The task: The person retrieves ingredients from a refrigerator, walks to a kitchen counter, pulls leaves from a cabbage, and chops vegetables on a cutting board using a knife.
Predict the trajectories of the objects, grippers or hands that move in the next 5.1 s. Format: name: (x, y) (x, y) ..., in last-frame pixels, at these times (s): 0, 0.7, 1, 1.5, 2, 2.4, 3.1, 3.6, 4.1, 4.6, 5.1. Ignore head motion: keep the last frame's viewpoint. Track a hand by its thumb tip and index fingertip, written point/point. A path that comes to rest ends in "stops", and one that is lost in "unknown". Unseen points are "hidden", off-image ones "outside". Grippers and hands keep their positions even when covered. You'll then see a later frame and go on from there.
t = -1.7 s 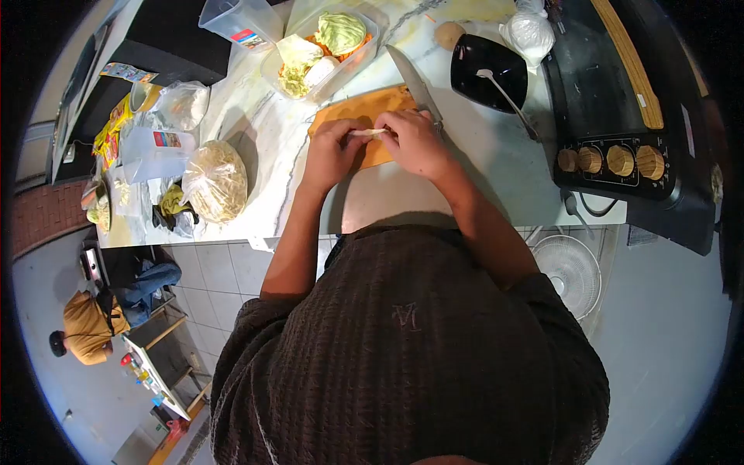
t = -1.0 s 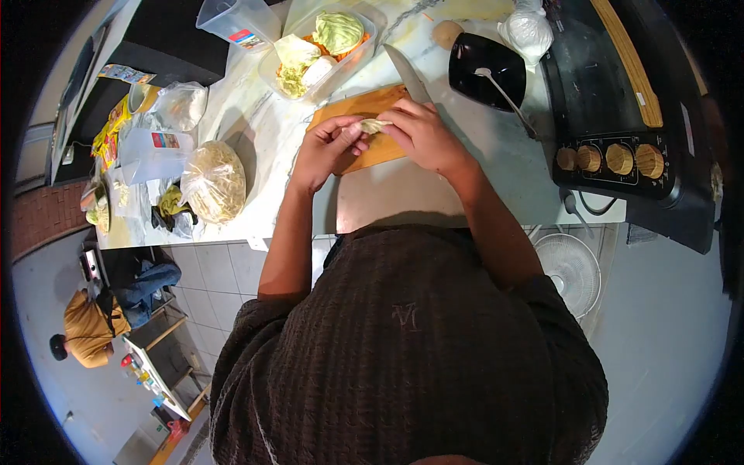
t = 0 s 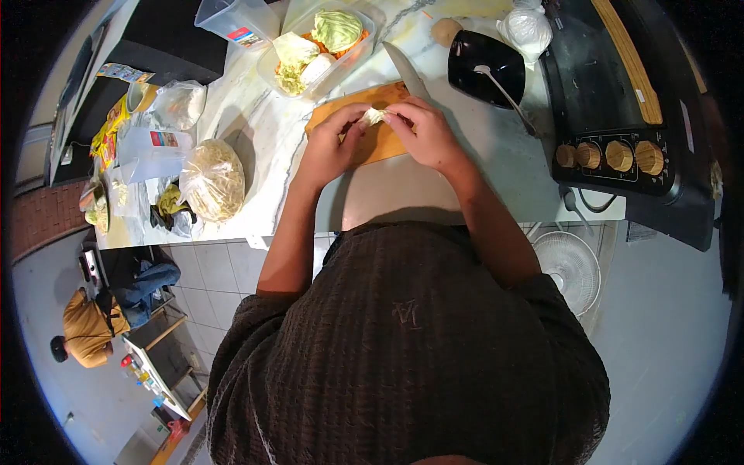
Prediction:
pale cabbage leaf: (372, 116) (375, 121) (376, 124) (381, 120) (385, 120) (393, 125) (393, 125) (395, 125) (394, 125) (397, 126) (414, 132)
kitchen knife: (410, 79) (410, 79) (410, 79) (410, 79) (420, 109) (404, 100) (415, 104) (426, 101) (425, 106) (430, 106) (442, 102)
wooden cutting board: (365, 126) (365, 126) (365, 126) (365, 126) (365, 126) (365, 126) (365, 126) (365, 126) (365, 126) (381, 125) (393, 128)
left hand: (368, 129)/(368, 111) (381, 134)/(376, 114) (380, 133)/(380, 114) (378, 131)/(375, 118) (382, 132)/(383, 123) (392, 135)/(390, 129) (392, 134)/(392, 127) (393, 134)/(392, 128) (392, 133)/(392, 128) (394, 135)/(394, 129) (412, 140)/(413, 134)
right hand: (389, 119)/(389, 112) (386, 120)/(386, 121) (386, 122)/(386, 123) (431, 137)/(453, 128) (438, 151)/(448, 149) (427, 160)/(436, 164) (417, 165)/(427, 169) (412, 166)/(423, 171) (415, 165)/(425, 170) (426, 174)/(436, 175) (434, 170)/(445, 175)

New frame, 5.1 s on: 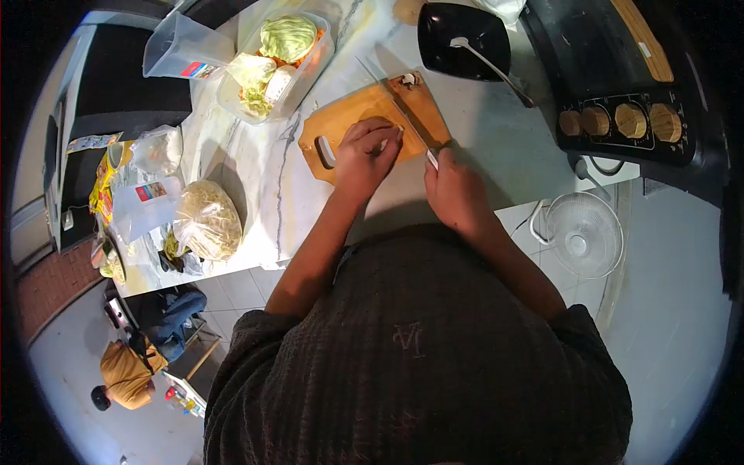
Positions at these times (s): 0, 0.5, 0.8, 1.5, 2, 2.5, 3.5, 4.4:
left hand: (397, 139)/(397, 132) (397, 136)/(397, 130) (398, 135)/(398, 130) (398, 137)/(398, 129) (396, 137)/(397, 129) (397, 137)/(397, 130) (397, 138)/(398, 130) (397, 134)/(396, 110)

